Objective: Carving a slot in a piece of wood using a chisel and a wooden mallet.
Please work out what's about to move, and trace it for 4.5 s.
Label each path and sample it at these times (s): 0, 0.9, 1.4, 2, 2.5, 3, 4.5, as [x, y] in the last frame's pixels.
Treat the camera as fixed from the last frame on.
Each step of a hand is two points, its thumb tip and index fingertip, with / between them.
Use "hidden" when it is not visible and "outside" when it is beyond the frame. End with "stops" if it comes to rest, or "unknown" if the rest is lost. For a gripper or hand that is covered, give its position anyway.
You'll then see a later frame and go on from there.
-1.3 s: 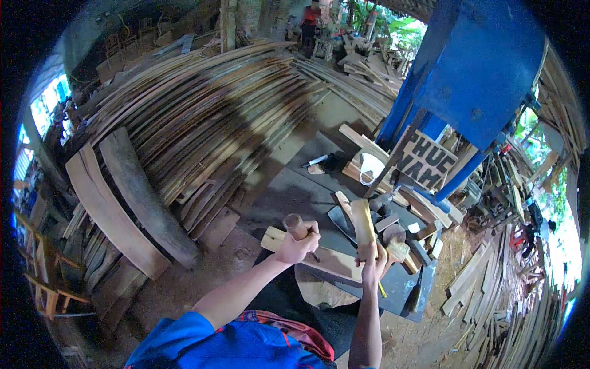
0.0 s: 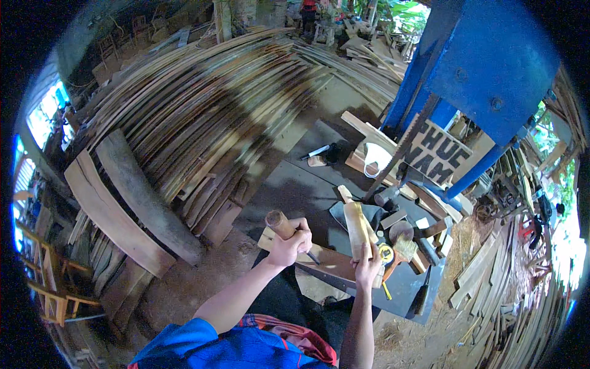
wooden-handled chisel: [289, 233] [283, 238] [277, 230] [329, 219] [360, 215] [356, 210] [347, 208]
left hand: [308, 232]/[299, 239] [301, 238]/[292, 243] [282, 214]/[279, 229] [347, 224]/[334, 233] [376, 227]/[370, 215] [372, 215]/[358, 225] [365, 209]/[357, 221]

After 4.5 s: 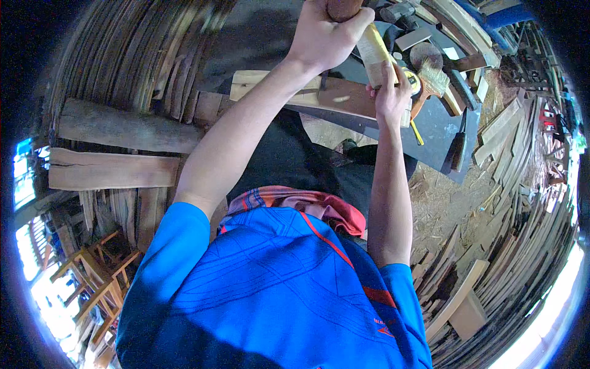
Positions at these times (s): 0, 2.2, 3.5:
wooden-handled chisel: [342, 11] [307, 42] [205, 59]
pale wooden block mallet: [376, 57] [365, 48] [345, 63]
left hand: [372, 10]/[362, 28] [342, 51]/[326, 69] [188, 55]/[202, 52]
right hand: [387, 62]/[380, 64] [379, 62]/[384, 59] [354, 79]/[366, 70]

